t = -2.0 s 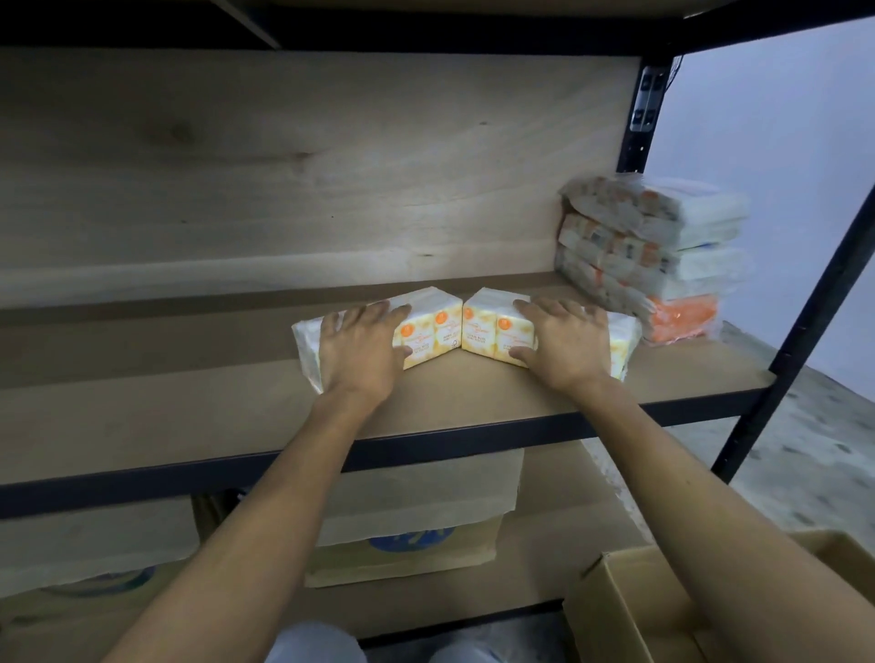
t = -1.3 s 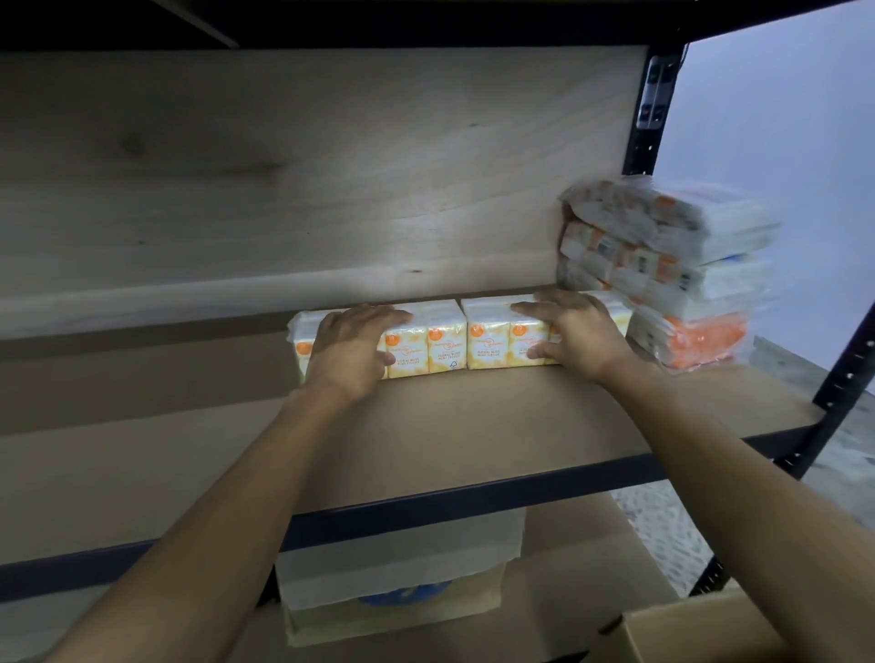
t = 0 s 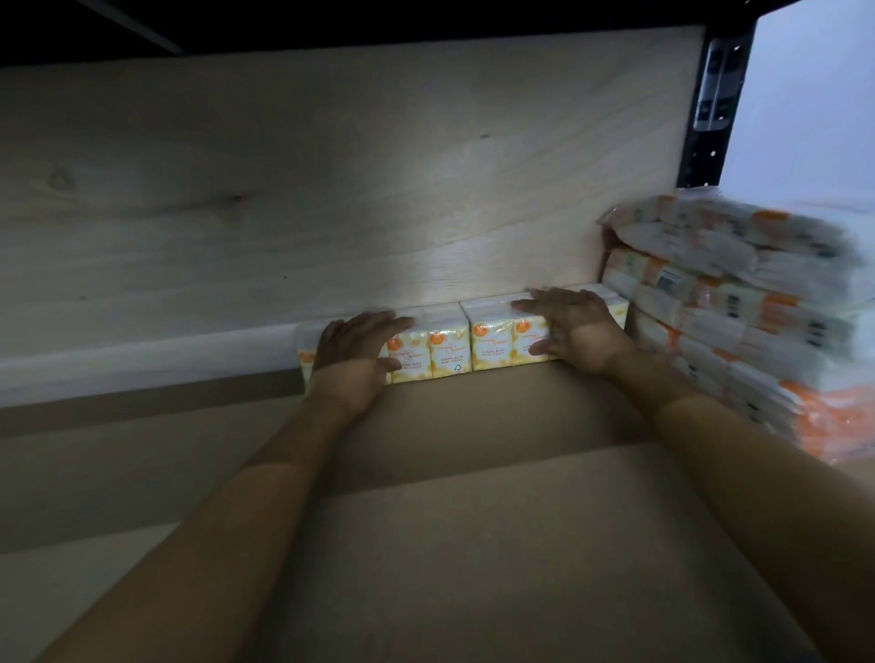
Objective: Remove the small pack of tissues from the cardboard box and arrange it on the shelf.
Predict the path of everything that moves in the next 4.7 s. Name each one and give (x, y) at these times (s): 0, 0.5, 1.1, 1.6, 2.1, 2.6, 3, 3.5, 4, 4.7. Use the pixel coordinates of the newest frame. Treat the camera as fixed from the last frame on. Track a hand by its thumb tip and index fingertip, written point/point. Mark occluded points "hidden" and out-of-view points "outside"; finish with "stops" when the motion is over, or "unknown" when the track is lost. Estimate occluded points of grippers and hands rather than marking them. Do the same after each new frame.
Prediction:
left hand: (395, 357)/(404, 313) (397, 356)/(406, 311) (410, 362)/(409, 306) (472, 407)/(456, 354) outside outside outside outside outside outside
right hand: (531, 348)/(517, 298) (531, 345)/(517, 296) (525, 344)/(523, 294) (571, 438)/(578, 380) outside outside outside outside outside outside

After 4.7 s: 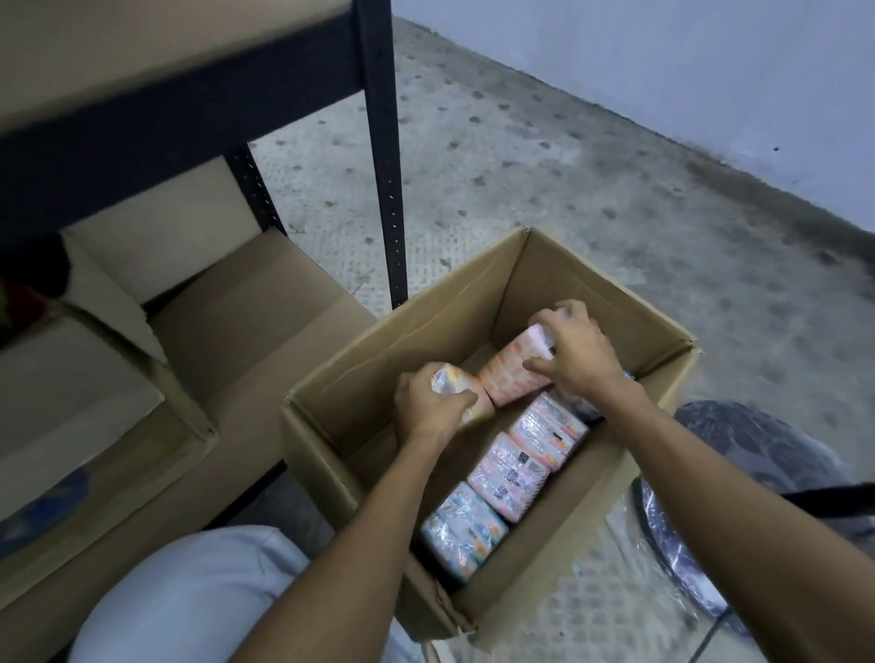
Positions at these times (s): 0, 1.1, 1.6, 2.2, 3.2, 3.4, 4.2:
yellow tissue pack: (459, 394) (118, 420) hidden hidden hidden outside outside
pink tissue pack: (522, 362) (682, 341) hidden hidden outside outside outside
right hand: (526, 363)/(534, 325) (795, 351)/outside unknown

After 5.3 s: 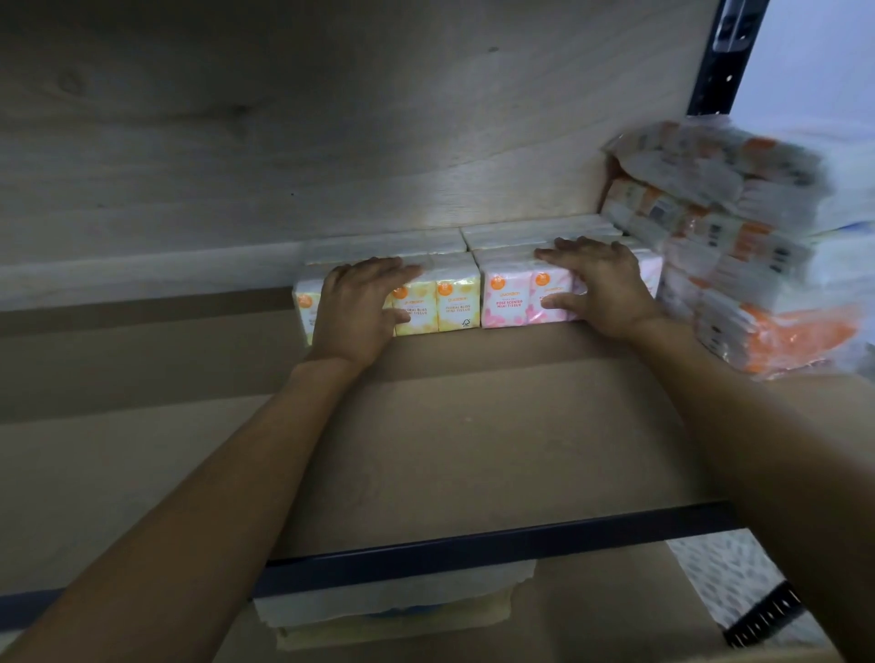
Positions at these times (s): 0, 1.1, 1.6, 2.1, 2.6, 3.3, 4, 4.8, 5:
left hand: (406, 313)/(413, 261) (426, 314)/(426, 260) (493, 443)/(469, 379) outside outside outside outside outside outside
right hand: (543, 303)/(541, 250) (551, 313)/(552, 260) (572, 449)/(582, 386) outside outside outside outside outside outside

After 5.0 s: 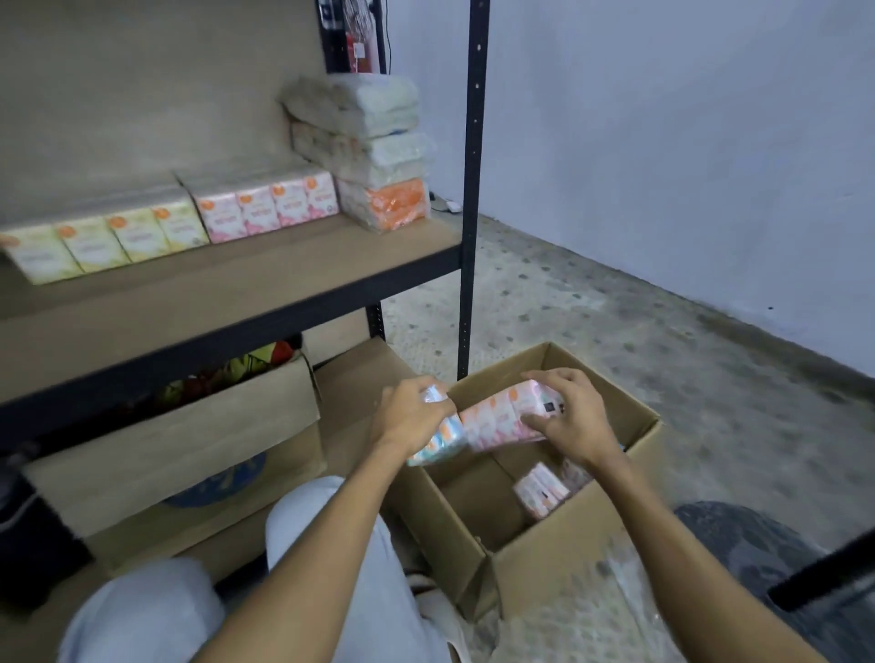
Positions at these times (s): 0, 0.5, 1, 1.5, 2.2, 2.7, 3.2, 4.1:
blue tissue pack: (436, 429) (384, 333) (242, 234) (160, 282) (161, 282) (147, 286) (137, 287) (149, 282)
pink tissue pack: (510, 414) (505, 323) (385, 208) (252, 238) (264, 238) (276, 233) (283, 224) (283, 211)
left hand: (451, 401)/(448, 391) (367, 323)/(368, 293) (147, 233)/(140, 186) (66, 307)/(64, 263) (73, 314)/(80, 262) (147, 265)/(106, 214) (79, 281)/(100, 231) (128, 263)/(125, 219)
right hand: (523, 419)/(524, 376) (521, 322)/(536, 268) (417, 211)/(440, 143) (289, 247)/(307, 194) (319, 264)/(315, 215) (244, 251)/(253, 198) (277, 245)/(263, 198) (281, 236)/(260, 192)

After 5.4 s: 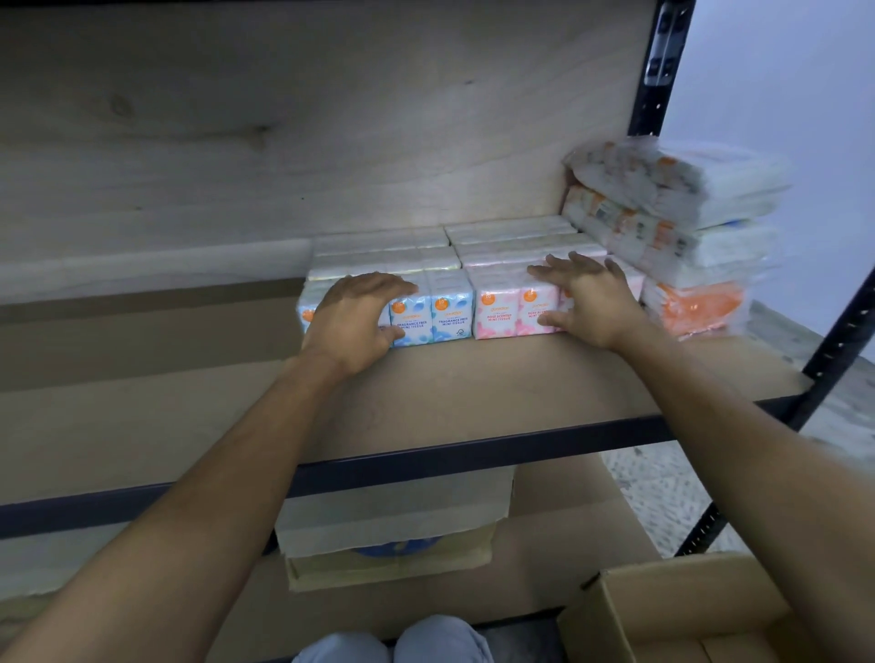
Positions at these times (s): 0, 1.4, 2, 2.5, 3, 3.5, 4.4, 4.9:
blue tissue pack: (387, 309) (378, 277) stops
left hand: (398, 332)/(409, 284) (702, 610)/(692, 558) outside outside outside outside outside/(775, 649) outside/(854, 614)
right hand: (540, 317)/(534, 263) (742, 609)/(732, 583) outside outside outside outside outside outside

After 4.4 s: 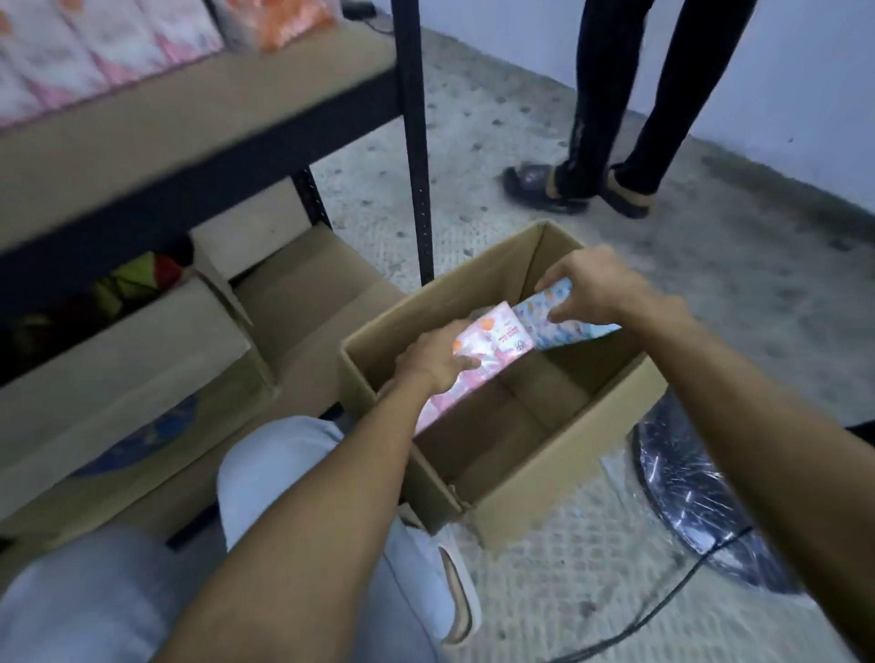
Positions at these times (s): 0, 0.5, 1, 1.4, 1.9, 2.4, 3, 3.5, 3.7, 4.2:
pink tissue pack: (465, 362) (449, 328) (42, 304) outside outside outside outside outside outside outside
blue tissue pack: (563, 316) (623, 268) (472, 195) outside hidden outside outside outside outside outside
left hand: (482, 359)/(472, 321) (469, 313)/(467, 257) (196, 234)/(190, 91) outside outside outside outside outside outside outside
right hand: (548, 314)/(539, 290) (599, 259)/(586, 215) (449, 159)/(427, 55) (119, 13)/outside outside outside outside (22, 146)/outside (66, 135)/outside (56, 125)/outside

